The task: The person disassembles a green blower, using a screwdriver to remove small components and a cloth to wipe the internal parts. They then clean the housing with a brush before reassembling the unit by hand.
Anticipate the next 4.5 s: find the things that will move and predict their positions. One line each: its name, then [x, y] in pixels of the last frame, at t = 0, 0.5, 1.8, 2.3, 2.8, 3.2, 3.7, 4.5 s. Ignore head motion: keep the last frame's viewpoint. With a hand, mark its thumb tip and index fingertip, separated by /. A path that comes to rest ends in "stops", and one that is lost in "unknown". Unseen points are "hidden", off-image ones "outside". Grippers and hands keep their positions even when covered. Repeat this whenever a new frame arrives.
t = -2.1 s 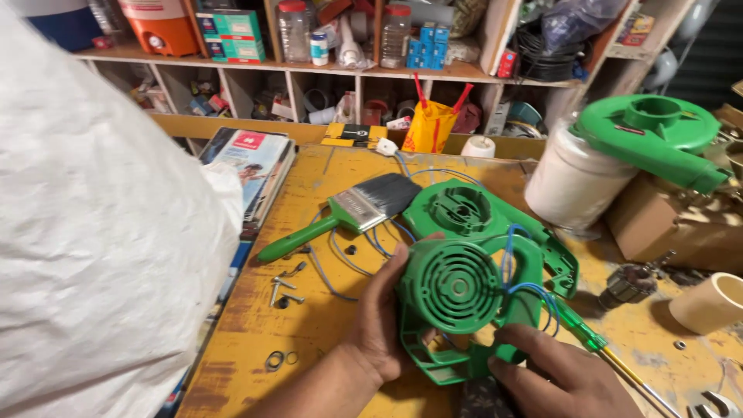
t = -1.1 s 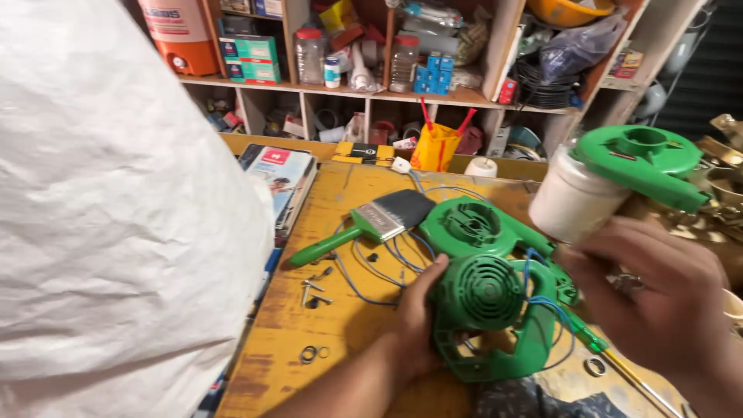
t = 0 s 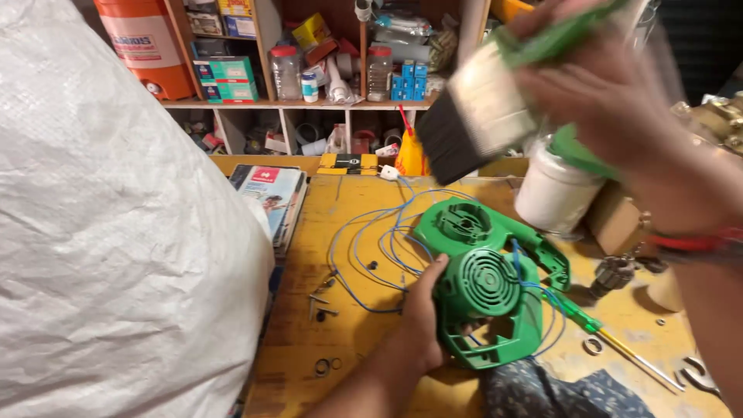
green-handled paintbrush: [499, 91] [656, 290] [650, 264] [652, 274] [653, 284] [624, 264] [666, 261] [674, 276]
left hand: [441, 256]/[479, 268] [447, 255]/[483, 268] [449, 251]/[478, 256] [448, 252]/[471, 252] [446, 244]/[471, 246] [449, 248]/[481, 261] [444, 245]/[478, 252] [460, 257]/[475, 248]
right hand: [509, 99]/[510, 90] [664, 316]/[676, 275] [661, 276]/[692, 235] unknown

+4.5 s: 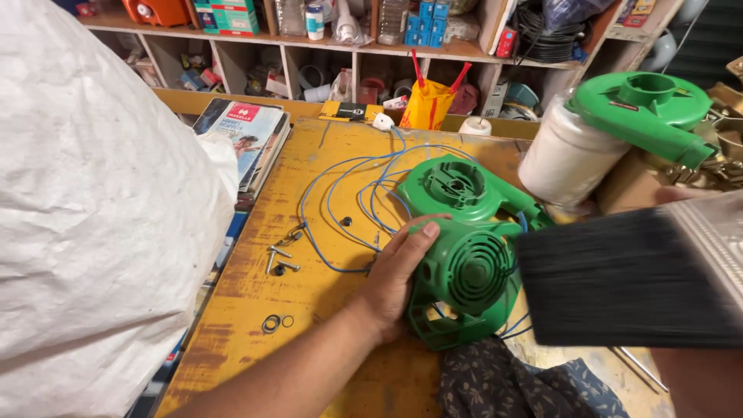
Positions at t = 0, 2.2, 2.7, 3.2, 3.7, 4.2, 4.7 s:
green blower housing with round vent grille: [467, 282] [463, 283] [466, 287] [461, 285] [440, 256] [465, 275] [470, 288]
green-handled paintbrush: [679, 273] hidden hidden [705, 324] outside [668, 218] outside
left hand: [428, 227]/[450, 219] [416, 221]/[448, 220] [421, 224]/[454, 222] [422, 220]/[455, 220] [383, 199]/[430, 205] [404, 203]/[478, 230] [430, 220]/[473, 249]

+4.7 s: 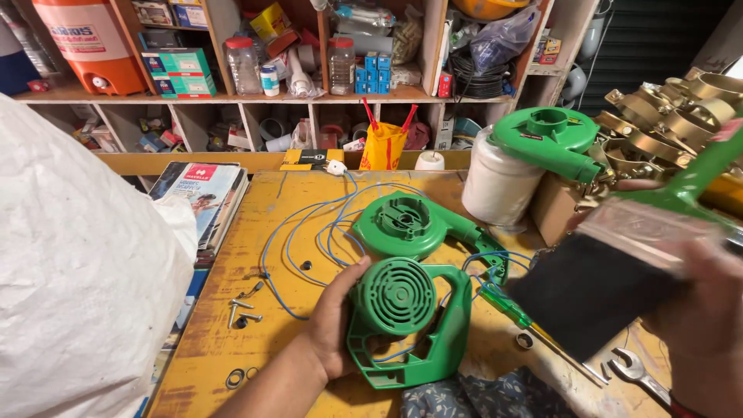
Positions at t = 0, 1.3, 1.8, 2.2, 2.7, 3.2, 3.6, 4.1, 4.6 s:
green-handled paintbrush: [644, 238] [643, 233] [580, 291] [573, 279] [553, 281] [547, 293] [491, 332] [489, 299] [490, 307]
left hand: [364, 259]/[406, 281] [370, 260]/[421, 274] [372, 263]/[416, 281] [372, 265]/[409, 290] [376, 265]/[408, 297] [376, 267]/[402, 303] [368, 266]/[405, 291] [369, 269]/[420, 290] [370, 270]/[405, 303]
right hand: [680, 245]/[619, 194] [694, 232]/[634, 215] [590, 301]/[627, 232] [602, 301]/[628, 221] [576, 307]/[592, 229] [550, 358]/[552, 271] [486, 367]/[482, 294] [480, 346]/[485, 279] [487, 345]/[499, 278]

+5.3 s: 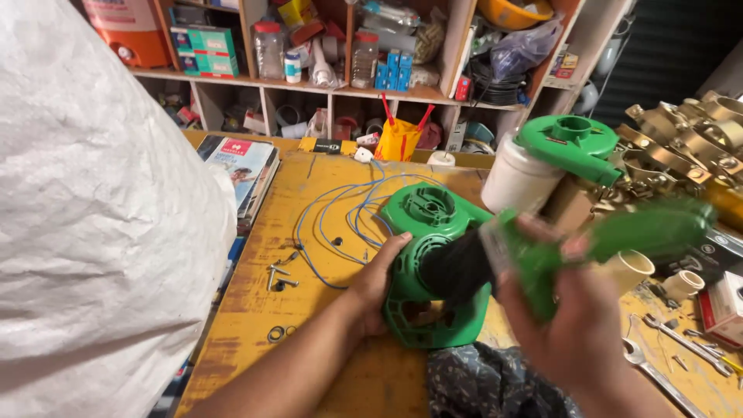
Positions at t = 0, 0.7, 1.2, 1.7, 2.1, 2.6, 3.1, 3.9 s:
green blower housing with round vent grille: [430, 290] [430, 288] [441, 289] [445, 291] [438, 288] stops
green-handled paintbrush: [517, 258] [400, 189] [432, 195] stops
green and yellow screwdriver: [570, 317] [570, 317] [570, 317] [682, 315] [549, 285] [512, 292] [508, 288] [520, 287]
right hand: [510, 282]/[530, 229] [418, 201]/[414, 186] [581, 317]/[572, 302] [644, 359]/[643, 328] [491, 266]/[494, 254] [484, 288]/[496, 283] [477, 282]/[489, 278] [481, 282]/[492, 273]

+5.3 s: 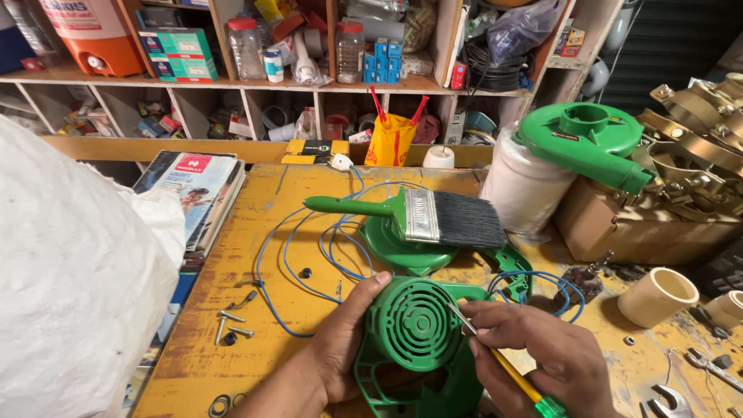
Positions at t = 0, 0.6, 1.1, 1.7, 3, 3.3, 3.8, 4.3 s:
green and yellow screwdriver: [528, 389] [518, 390] [521, 400] [486, 404] [527, 392] [512, 388] stops
right hand: [475, 348]/[483, 340] [475, 347]/[481, 336] [474, 353]/[487, 352] [449, 372]/[469, 372] [477, 346]/[493, 345] [471, 334]/[484, 331] [471, 346]/[486, 345] [463, 338]/[475, 332]

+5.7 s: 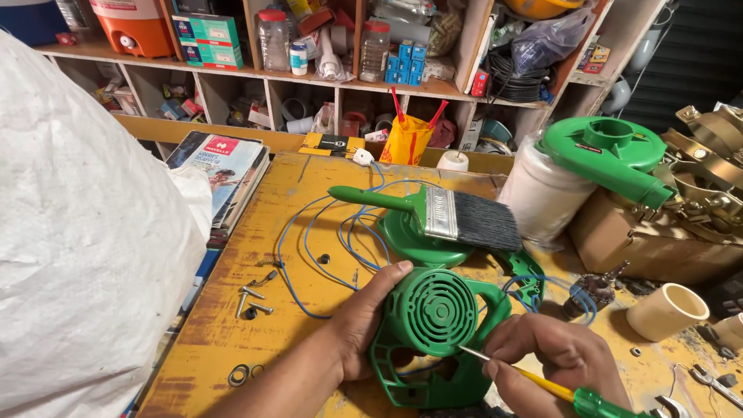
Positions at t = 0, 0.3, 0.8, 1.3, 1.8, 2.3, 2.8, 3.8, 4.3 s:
green blower housing with round vent grille: [438, 332] [439, 332] [439, 333] [441, 335] [441, 335] [441, 336] [443, 336] [451, 346] [451, 346]
green and yellow screwdriver: [569, 395] [544, 403] [501, 393] [567, 378] [555, 380] [545, 379] [575, 366] [599, 371] [609, 384]
left hand: [405, 261]/[447, 291] [406, 263]/[450, 290] [406, 263]/[445, 294] [408, 264]/[449, 295] [411, 263]/[456, 289] [412, 264]/[453, 292] [413, 264]/[448, 298] [427, 278]/[450, 289] [429, 281]/[450, 288]
right hand: [495, 370]/[509, 366] [479, 371]/[483, 360] [453, 367]/[470, 356] [488, 339]/[489, 330] [486, 337]/[487, 325] [478, 337]/[480, 326] [497, 335]/[501, 325] [498, 350]/[499, 344] [508, 349]/[519, 346]

